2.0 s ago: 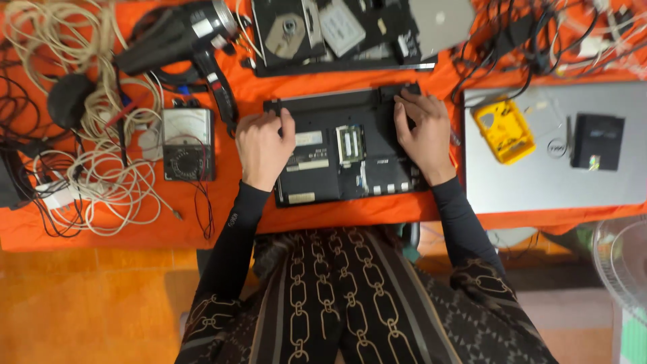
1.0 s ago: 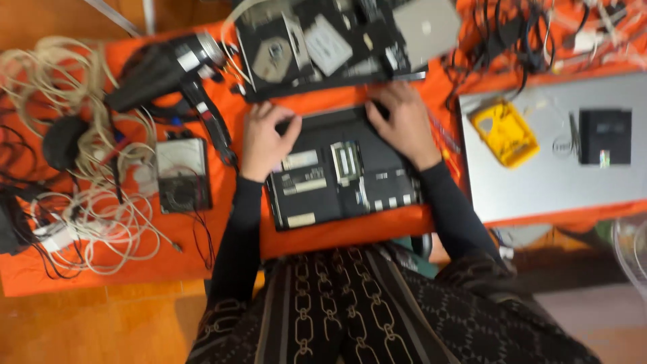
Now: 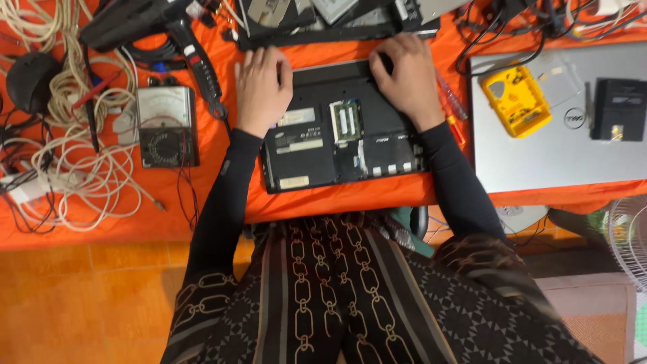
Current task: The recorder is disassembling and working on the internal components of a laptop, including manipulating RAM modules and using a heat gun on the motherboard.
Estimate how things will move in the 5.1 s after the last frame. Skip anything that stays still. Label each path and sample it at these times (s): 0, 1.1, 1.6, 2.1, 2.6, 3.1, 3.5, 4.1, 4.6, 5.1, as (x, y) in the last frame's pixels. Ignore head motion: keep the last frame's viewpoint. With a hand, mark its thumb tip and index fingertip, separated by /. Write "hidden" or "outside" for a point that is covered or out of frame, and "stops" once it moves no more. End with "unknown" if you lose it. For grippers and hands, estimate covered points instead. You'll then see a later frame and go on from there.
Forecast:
left hand: (284, 67)/(280, 69) (314, 121)/(299, 93) (317, 130)/(292, 97) (279, 130)/(239, 103) (237, 98)/(218, 68) (249, 53)/(255, 21) (260, 25)/(257, 5) (274, 21)/(264, 49) (272, 27)/(265, 61) (314, 73)/(301, 76)
right hand: (372, 60)/(378, 58) (390, 91)/(381, 85) (334, 130)/(327, 103) (420, 103)/(409, 86) (410, 75)/(395, 53) (391, 51)/(375, 39) (372, 48)/(366, 39) (371, 25)/(387, 55) (358, 29)/(380, 54) (336, 83)/(342, 70)

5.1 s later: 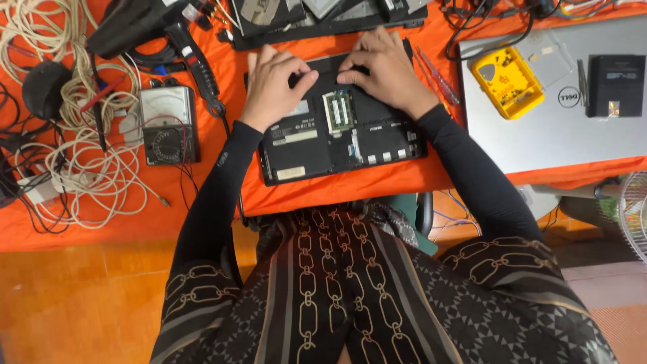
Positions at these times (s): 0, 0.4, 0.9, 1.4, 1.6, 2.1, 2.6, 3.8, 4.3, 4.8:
left hand: (316, 74)/(303, 78) (303, 78)/(293, 66) (311, 106)/(286, 76) (324, 136)/(299, 106) (322, 132)/(299, 103) (279, 40)/(274, 26) (257, 39)/(256, 29) (252, 37)/(255, 30) (256, 39)/(250, 39) (258, 38)/(252, 41)
right hand: (338, 82)/(344, 70) (350, 66)/(350, 55) (370, 67)/(368, 51) (379, 115)/(381, 91) (378, 115)/(380, 92) (366, 34)/(366, 19) (364, 28)/(358, 19) (356, 38)/(352, 27) stops

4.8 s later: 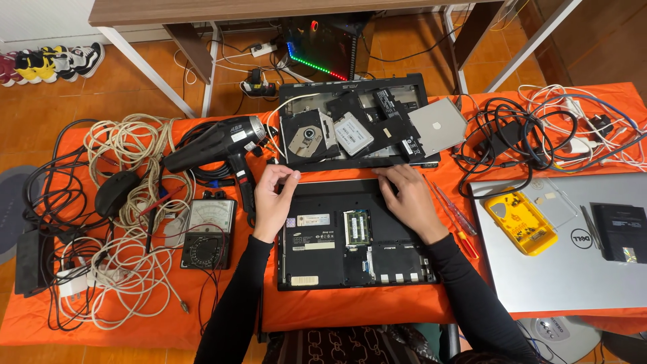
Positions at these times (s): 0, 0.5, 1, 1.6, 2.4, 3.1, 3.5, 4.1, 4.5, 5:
bare optical disc drive: (308, 136) (308, 136) (308, 136) (308, 136) (308, 136) (308, 136) (316, 140) (319, 166) (317, 178) (317, 179)
left hand: (298, 174)/(292, 175) (296, 175)/(290, 174) (296, 176)/(292, 175) (298, 189)/(298, 175) (293, 184)/(300, 175) (292, 184)/(291, 171) (289, 180)/(283, 170) (307, 189)/(308, 173) (314, 194)/(306, 174) (315, 196)/(306, 176)
right hand: (381, 179)/(377, 170) (381, 180)/(377, 171) (382, 181)/(377, 172) (380, 186)/(381, 174) (379, 186)/(379, 174) (333, 146)/(342, 147) (340, 142)/(335, 142) (359, 180)/(351, 171) (346, 198)/(340, 180) (345, 199)/(339, 183)

